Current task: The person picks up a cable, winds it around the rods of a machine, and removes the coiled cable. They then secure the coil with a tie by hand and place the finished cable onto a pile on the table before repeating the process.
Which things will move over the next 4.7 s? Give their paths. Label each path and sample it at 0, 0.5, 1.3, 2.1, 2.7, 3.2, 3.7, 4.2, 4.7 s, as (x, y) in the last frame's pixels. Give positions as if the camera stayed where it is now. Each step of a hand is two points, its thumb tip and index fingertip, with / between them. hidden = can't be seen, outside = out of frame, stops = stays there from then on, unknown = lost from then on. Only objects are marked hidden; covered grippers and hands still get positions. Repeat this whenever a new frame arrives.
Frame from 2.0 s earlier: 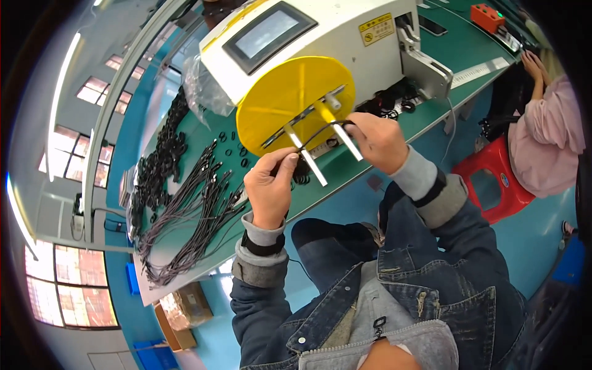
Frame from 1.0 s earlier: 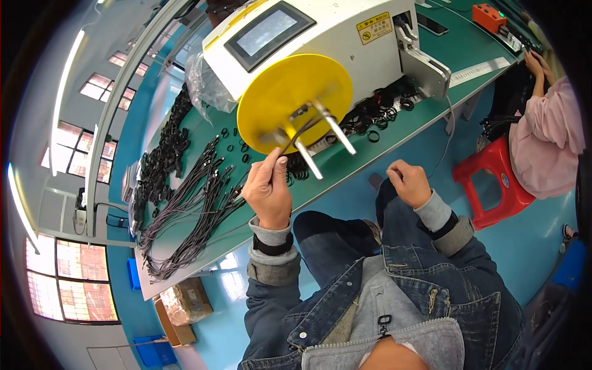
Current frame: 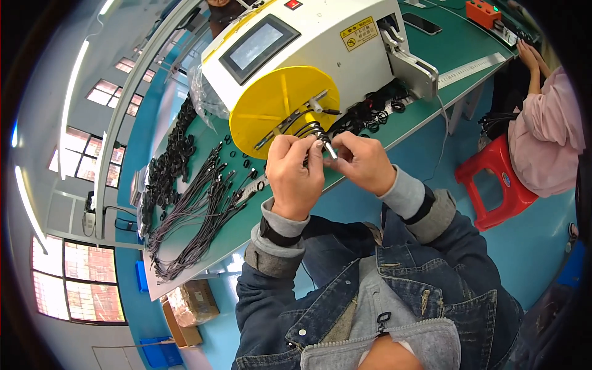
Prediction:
black cable: (313, 137) (310, 135) (320, 135) (343, 193) (348, 227) (352, 234) (359, 229) (343, 194) (324, 162)
small black tie: hidden hidden hidden hidden hidden hidden hidden (367, 127) (343, 163)
left hand: (316, 148)/(308, 134) (311, 151)/(284, 124) (317, 148)/(310, 135) (341, 204)/(332, 180) (353, 234)/(340, 209) (368, 246)/(361, 221) (376, 242)/(372, 235) (359, 197)/(356, 201) (337, 156)/(334, 158)
right hand: (331, 159)/(336, 143) (316, 155)/(321, 104) (319, 148)/(323, 128) (342, 191)/(346, 171) (343, 223)/(346, 211) (348, 231)/(348, 218) (366, 227)/(364, 217) (363, 140)/(365, 134) (346, 159)/(344, 157)

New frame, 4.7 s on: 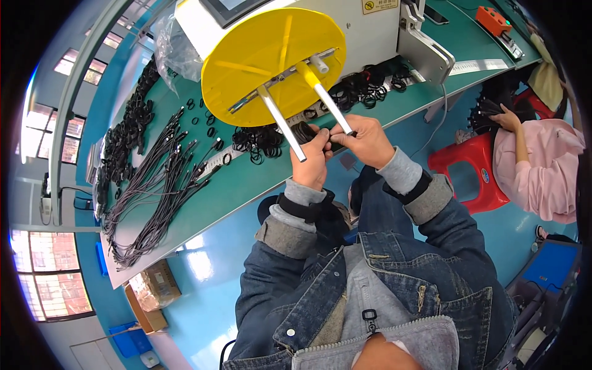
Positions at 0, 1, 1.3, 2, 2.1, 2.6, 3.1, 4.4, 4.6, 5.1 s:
black cable: (307, 135) (291, 174) (303, 189) (295, 196) (294, 197) (288, 202) (129, 162) hidden hidden hidden
black cable: hidden hidden hidden hidden hidden hidden hidden (283, 183) (300, 164) (287, 90)
small black tie: (331, 139) (321, 172) (328, 195) hidden hidden hidden hidden hidden hidden hidden
left hand: (324, 130)/(320, 131) (317, 179)/(309, 169) (323, 198)/(318, 188) (331, 199)/(310, 174) (332, 198)/(313, 173) (280, 201)/(303, 178) (137, 179)/(150, 175) (250, 200)/(249, 190) (277, 177)/(273, 166) (266, 107)/(264, 105)
right hand: (336, 134)/(333, 131) (326, 175)/(322, 179) (329, 200)/(319, 199) (335, 203)/(329, 192) (336, 202)/(329, 191) (320, 188)/(321, 185) (357, 200)/(360, 201) (375, 187)/(360, 168) (377, 151)/(373, 135) (317, 80)/(328, 76)

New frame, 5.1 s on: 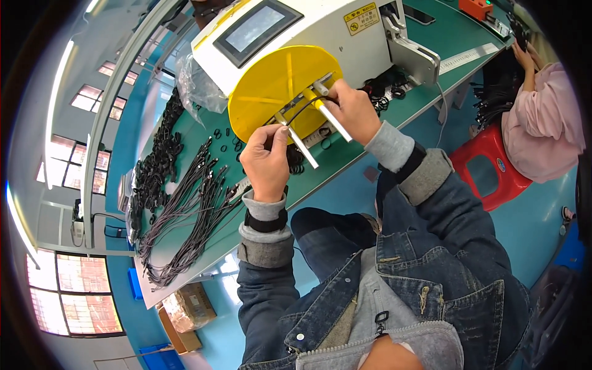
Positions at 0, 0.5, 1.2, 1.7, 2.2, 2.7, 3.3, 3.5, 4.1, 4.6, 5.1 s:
black cable: (298, 113) (289, 117) (305, 127) (313, 120) (319, 123) (315, 118) (318, 123) (320, 120) (352, 160) (356, 211) (358, 211)
left hand: (282, 130)/(280, 128) (275, 139)/(273, 135) (287, 162)/(279, 150) (309, 137)/(301, 121) (323, 138)/(316, 136) (317, 138)/(310, 131) (316, 136)/(295, 112) (321, 133)/(308, 121) (350, 173)/(336, 174) (364, 219)/(360, 196) (380, 225)/(373, 219)
right hand: (322, 101)/(331, 96) (349, 114)/(359, 109) (380, 173)/(383, 172) (362, 150)/(368, 148) (333, 129)/(340, 128) (327, 127)/(336, 120) (322, 136)/(320, 89) (322, 134)/(322, 98) (347, 163)/(348, 148) (355, 210)/(355, 197) (358, 207)/(357, 196)

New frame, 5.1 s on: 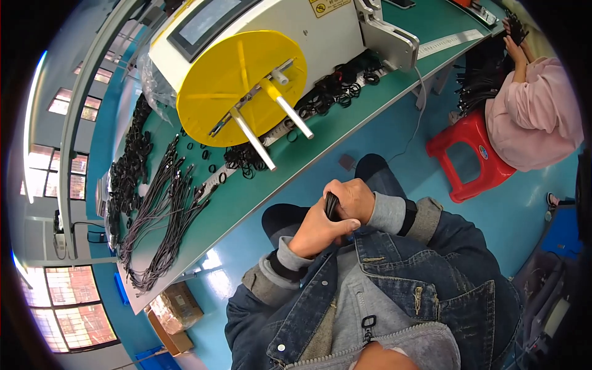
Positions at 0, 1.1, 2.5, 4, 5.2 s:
black cable: (331, 207) (293, 192) (327, 220) (327, 217) (319, 213)
left hand: (355, 222)/(347, 215) (312, 192)/(312, 192) (316, 191)/(341, 205) (340, 225)/(342, 225) (312, 204)/(328, 215)
right hand: (330, 202)/(329, 191) (313, 190)/(317, 197) (335, 199)/(333, 190) (330, 207)/(326, 203) (321, 202)/(322, 197)

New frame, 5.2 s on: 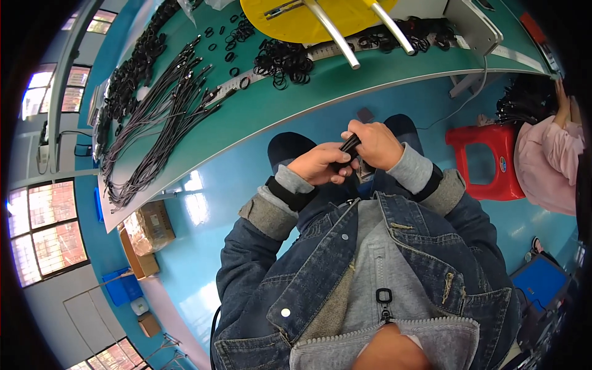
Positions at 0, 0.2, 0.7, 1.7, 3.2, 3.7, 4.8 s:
black cable: (347, 151) (346, 146) (349, 149) (345, 143) (326, 125) (323, 125) hidden
left hand: (345, 138)/(357, 156) (335, 124)/(357, 139) (350, 128)/(361, 149) (348, 156)/(353, 153) (301, 106)/(324, 111) (295, 99)/(317, 103) (187, 126)/(181, 128)
right hand: (351, 141)/(353, 136) (353, 136)/(357, 129) (353, 134)/(357, 128) (342, 139)/(350, 134) (334, 112)/(338, 119) (326, 115)/(333, 125) (338, 134)/(347, 136)

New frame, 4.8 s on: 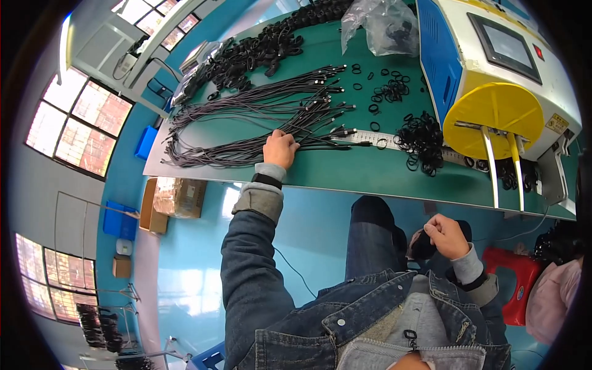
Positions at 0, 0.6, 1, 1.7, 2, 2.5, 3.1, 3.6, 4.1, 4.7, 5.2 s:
black cable: (287, 148) (315, 196) (495, 161) (481, 136) (480, 143) (494, 156) (505, 158) (500, 159) (499, 160) (504, 171) (498, 215)
left hand: (297, 143)/(289, 141) (385, 214)/(392, 208) (482, 171)/(482, 163) (466, 144)/(464, 138) (460, 147)/(461, 135) (465, 167)/(467, 153) (501, 177)/(515, 168) (496, 171)/(501, 133) (498, 174)/(495, 137) (502, 182)/(501, 169) (497, 227)/(500, 208)
right hand: (428, 226)/(431, 230) (463, 231)/(474, 214) (522, 189)/(528, 185) (504, 191)/(505, 190) (489, 219)/(489, 218) unknown

